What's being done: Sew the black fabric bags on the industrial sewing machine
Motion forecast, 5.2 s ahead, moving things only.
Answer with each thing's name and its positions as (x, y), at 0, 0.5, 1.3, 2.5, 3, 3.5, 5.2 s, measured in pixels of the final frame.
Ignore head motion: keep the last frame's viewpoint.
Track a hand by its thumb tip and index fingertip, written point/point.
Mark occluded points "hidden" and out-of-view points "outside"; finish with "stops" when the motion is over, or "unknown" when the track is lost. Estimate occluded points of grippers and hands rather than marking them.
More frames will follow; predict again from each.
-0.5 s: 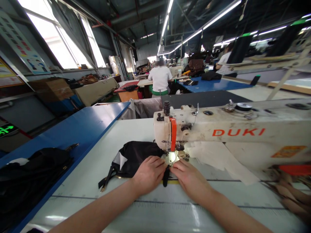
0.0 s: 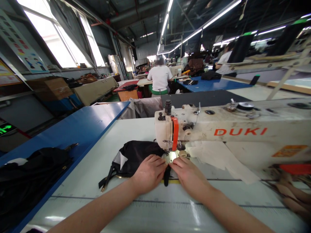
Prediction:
black zippered fabric bag: (136, 158) (137, 152) (129, 163) hidden hidden hidden hidden
black zippered fabric bag: hidden hidden hidden (6, 179) (1, 148) (58, 220) (115, 210)
left hand: (166, 169)/(170, 166) (165, 161)/(170, 158) (157, 175)/(164, 170) (69, 151)/(60, 142) outside unknown

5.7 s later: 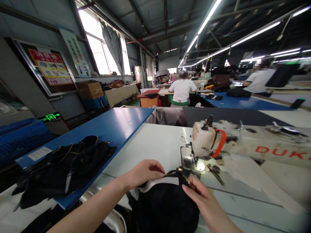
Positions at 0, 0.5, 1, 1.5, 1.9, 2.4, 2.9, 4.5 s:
black zippered fabric bag: (164, 204) (169, 208) (167, 207) (174, 210) (167, 213) (153, 179) (155, 178) (149, 185)
long white paper strip: (159, 183) (161, 189) (152, 193) (146, 189) (142, 186) (137, 183) (141, 178) (151, 162)
left hand: (164, 175)/(165, 174) (159, 184)/(159, 189) (158, 176)/(156, 177) (172, 210)/(173, 220) (168, 204)/(166, 201) (156, 148)/(157, 140) (135, 172)/(149, 167) (141, 165)/(144, 162)
right hand: (183, 184)/(183, 187) (182, 188)/(185, 190) (181, 195)/(183, 192) (182, 195)/(189, 192) (181, 194)/(187, 191) (169, 167)/(167, 161) (178, 173)/(174, 162) (163, 159)/(163, 161)

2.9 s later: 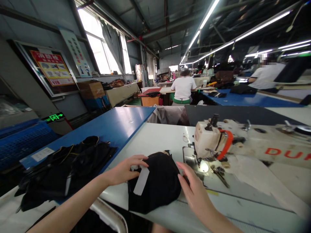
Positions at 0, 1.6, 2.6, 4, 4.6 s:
black zippered fabric bag: (155, 181) (151, 188) (146, 164) stops
long white paper strip: (141, 181) (152, 164) (179, 161) (194, 176) (194, 175)
left hand: (135, 174)/(149, 169) (141, 167)/(145, 164) (184, 162)/(176, 164) (197, 177)/(191, 178) (198, 177)/(191, 178)
right hand: (180, 176)/(176, 163) (164, 161)/(164, 163) (148, 170)/(147, 164) (268, 172)/(263, 174) (269, 172)/(267, 176)

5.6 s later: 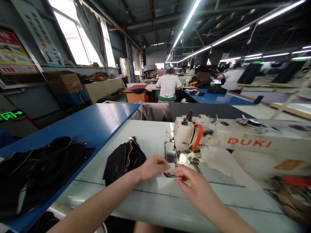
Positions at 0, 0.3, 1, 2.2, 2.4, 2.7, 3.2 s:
long white paper strip: (170, 168) (171, 172) (169, 172) (169, 177) (170, 176) (171, 173) (173, 172)
small white paper piece: (169, 183) (169, 184) (172, 177) (168, 182) (168, 180) (170, 177) (173, 176)
left hand: (171, 167)/(168, 171) (173, 172)/(170, 175) (176, 181)/(175, 179) (173, 171)/(173, 177) (173, 169)/(172, 178) (174, 171)/(174, 178) (172, 172)/(174, 177)
right hand: (180, 179)/(175, 177) (176, 181)/(178, 179) (172, 172)/(177, 173) (174, 171)/(178, 177) (175, 171)/(177, 176) (175, 169)/(178, 174) (177, 171)/(179, 174)

